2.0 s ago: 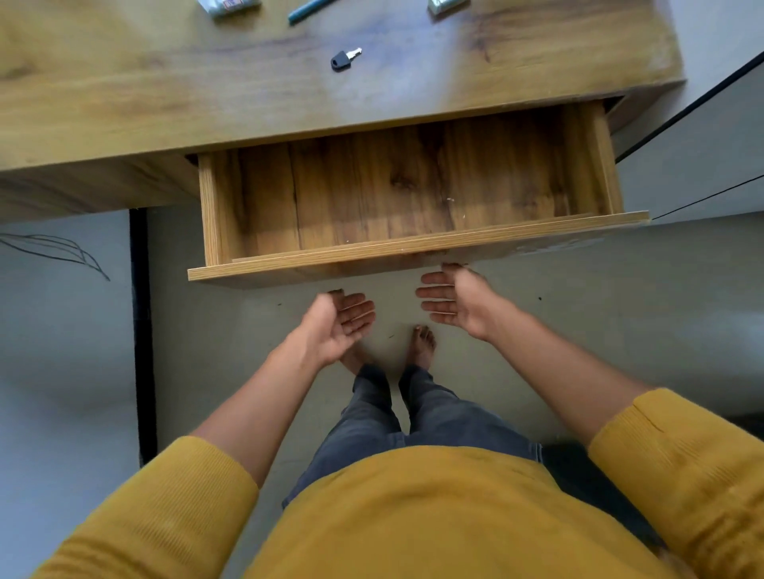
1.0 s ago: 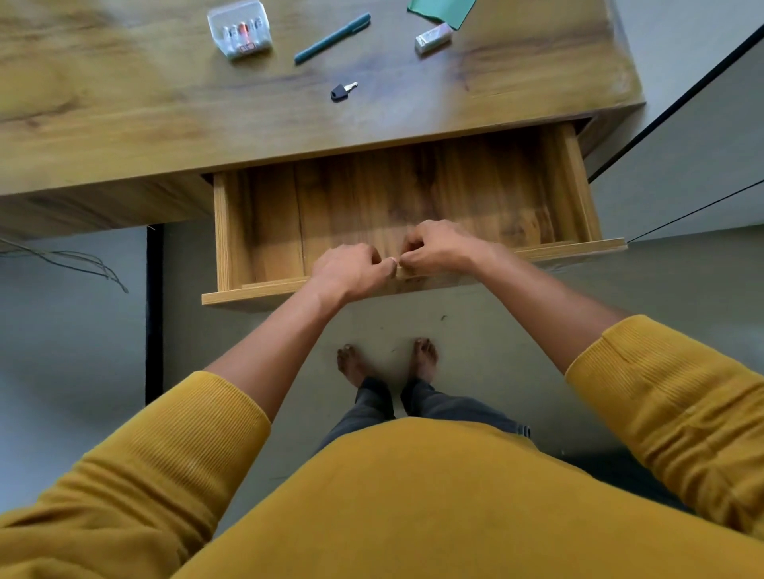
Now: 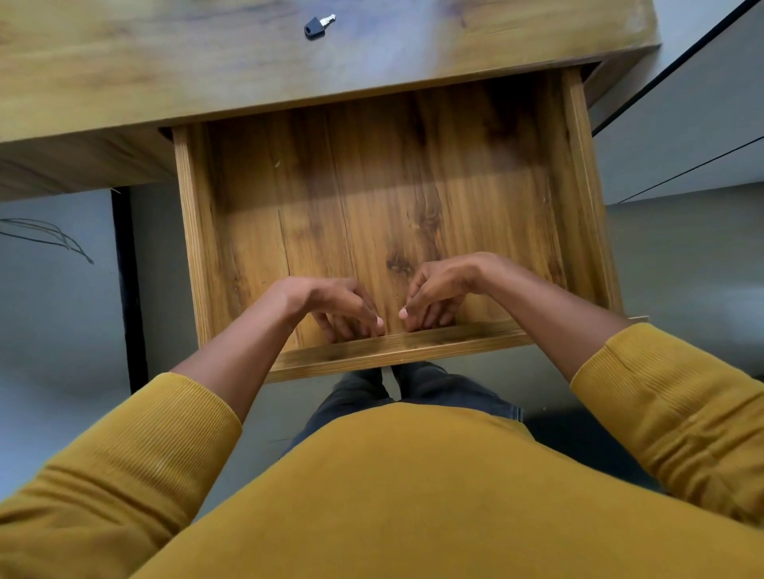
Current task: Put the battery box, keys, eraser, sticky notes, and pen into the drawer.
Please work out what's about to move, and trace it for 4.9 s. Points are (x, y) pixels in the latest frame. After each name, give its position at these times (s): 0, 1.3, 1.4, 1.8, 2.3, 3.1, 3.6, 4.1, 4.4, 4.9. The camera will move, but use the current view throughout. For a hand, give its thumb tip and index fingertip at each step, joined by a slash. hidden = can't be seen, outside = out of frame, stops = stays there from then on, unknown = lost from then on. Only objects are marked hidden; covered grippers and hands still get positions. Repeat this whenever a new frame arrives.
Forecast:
wooden drawer: (400, 227) (398, 265) stops
small clear battery box: outside outside outside outside outside (261, 43) (365, 174) (382, 191) stops
left hand: (380, 325)/(380, 332) (278, 152)/(295, 159) (243, 107)/(261, 110) outside outside (231, 60)/(228, 53) (345, 194)/(342, 178) (355, 202)/(359, 189) (345, 152)/(352, 144) (319, 8)/outside
right hand: (402, 314)/(406, 322) (318, 149)/(319, 156) (298, 89)/(297, 95) outside outside (291, 25)/(292, 5) (392, 163)/(390, 153) (407, 179)/(410, 166) (410, 122)/(412, 106) outside

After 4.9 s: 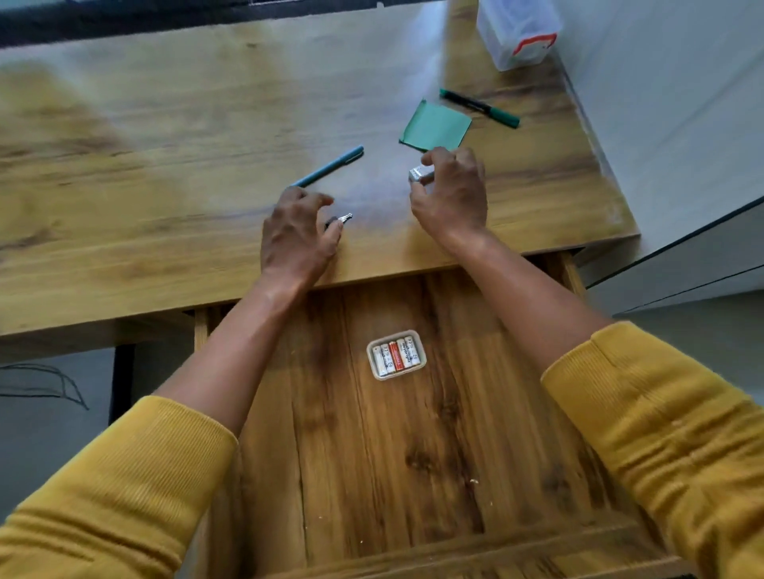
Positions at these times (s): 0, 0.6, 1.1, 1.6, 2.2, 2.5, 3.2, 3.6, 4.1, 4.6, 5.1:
black-headed key: (339, 221) (334, 223) (332, 252) (330, 264) (321, 411) (327, 424) stops
white eraser in a sleeve: (421, 174) (417, 173) (395, 238) (378, 270) (349, 406) (356, 422) stops
green sticky note pad: (434, 127) (434, 127) (434, 127) (434, 127) (434, 127) (434, 127) (434, 127) (434, 127) (434, 133) (441, 137) (455, 155)
left hand: (339, 218)/(328, 199) (343, 216)/(337, 217) (336, 251)/(323, 234) (339, 261)/(328, 249) (329, 409)/(324, 413) (338, 423)/(326, 416) (309, 250)/(306, 242) (373, 176)/(374, 161) (412, 128)/(401, 112) (420, 124)/(428, 115) (427, 140)/(441, 125)
right hand: (418, 182)/(426, 162) (408, 179)/(425, 160) (385, 250)/(399, 224) (370, 286)/(381, 257) (352, 418)/(346, 392) (360, 435)/(352, 409) (354, 275)/(349, 264) (419, 153)/(424, 139) (457, 129)/(460, 118) (456, 131)/(460, 106) (476, 152)/(472, 144)

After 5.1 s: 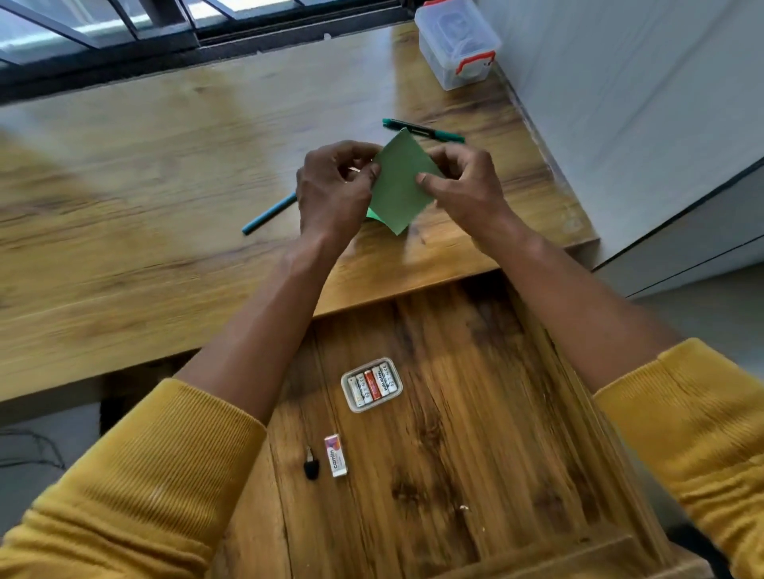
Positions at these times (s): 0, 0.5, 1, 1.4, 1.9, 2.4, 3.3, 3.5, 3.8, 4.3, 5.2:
green sticky note pad: (402, 181) (388, 310) (382, 387) (406, 425) (415, 452) (455, 401) (450, 402) (447, 405) (456, 403) stops
left hand: (370, 171)/(381, 155) (323, 327)/(312, 323) (359, 394)/(357, 372) (378, 437)/(373, 423) (390, 430)/(413, 411) (409, 414)/(407, 397) (436, 447)/(436, 411) (423, 435)/(423, 425) (339, 413)/(329, 385) (341, 392)/(334, 369) (277, 206)/(275, 186)
right hand: (422, 176)/(417, 169) (420, 322)/(414, 310) (398, 377)/(401, 350) (426, 410)/(426, 401) (427, 431)/(421, 408) (475, 391)/(479, 382) (464, 424)/(464, 396) (458, 405)/(453, 392) (406, 385)/(404, 365) (391, 376)/(394, 362) (419, 161)/(414, 140)

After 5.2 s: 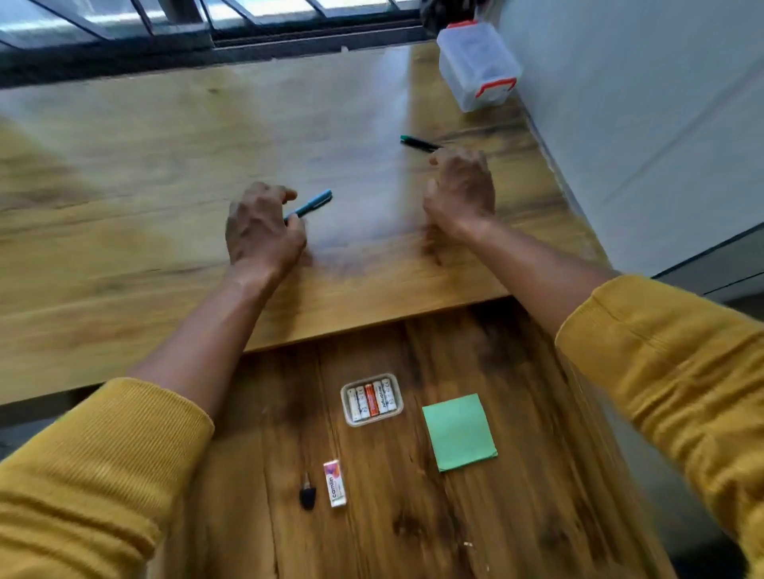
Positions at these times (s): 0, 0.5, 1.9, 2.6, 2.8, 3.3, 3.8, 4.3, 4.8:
wooden drawer: (400, 466) (400, 466) (400, 466) (400, 466) (400, 466) (390, 473) (387, 456) (382, 427) (376, 397)
blue pen: (301, 211) (304, 209) (376, 509) (387, 533) (392, 526) stops
green and black marker pen: (427, 146) (444, 155) (416, 499) (416, 528) (420, 522) stops
left hand: (291, 216)/(289, 195) (299, 208)/(298, 204) (368, 477)/(370, 475) (389, 484)/(385, 476) outside/(405, 571) outside outside (411, 534)/(408, 523) (400, 519)/(379, 469)
right hand: (439, 181)/(434, 159) (474, 169)/(472, 157) (400, 458)/(408, 436) (401, 480)/(407, 466) (418, 568)/(422, 551) outside outside (425, 535)/(417, 517) (404, 465)/(420, 448)

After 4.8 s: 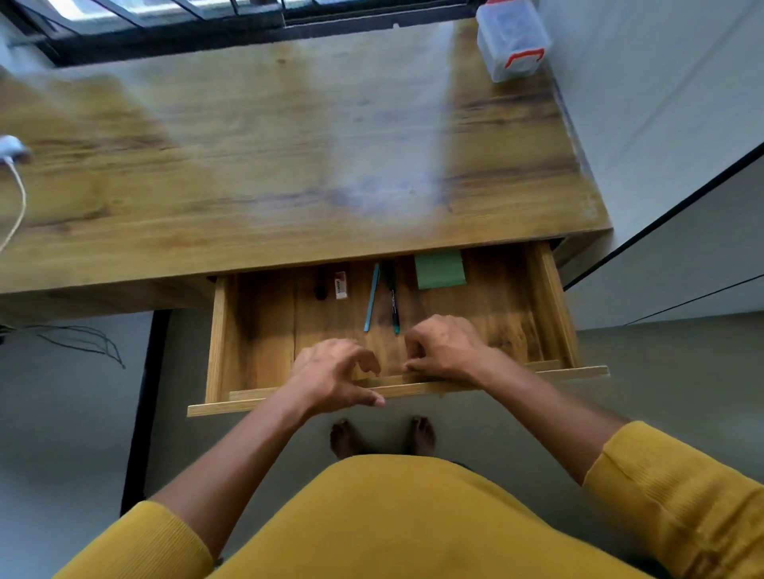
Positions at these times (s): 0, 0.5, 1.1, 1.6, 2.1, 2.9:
wooden drawer: (388, 325) (386, 306) (385, 290) (382, 277) (379, 272) (379, 272)
left hand: (389, 396)/(379, 364) (381, 344)/(356, 265) (383, 303)/(355, 230) (379, 278)/(355, 236) (361, 286)/(344, 262) (355, 276)/(355, 266)
right hand: (400, 366)/(415, 356) (388, 347)/(385, 267) (381, 308)/(391, 231) (383, 284)/(401, 250) (393, 277)/(403, 259) (392, 270)/(397, 258)

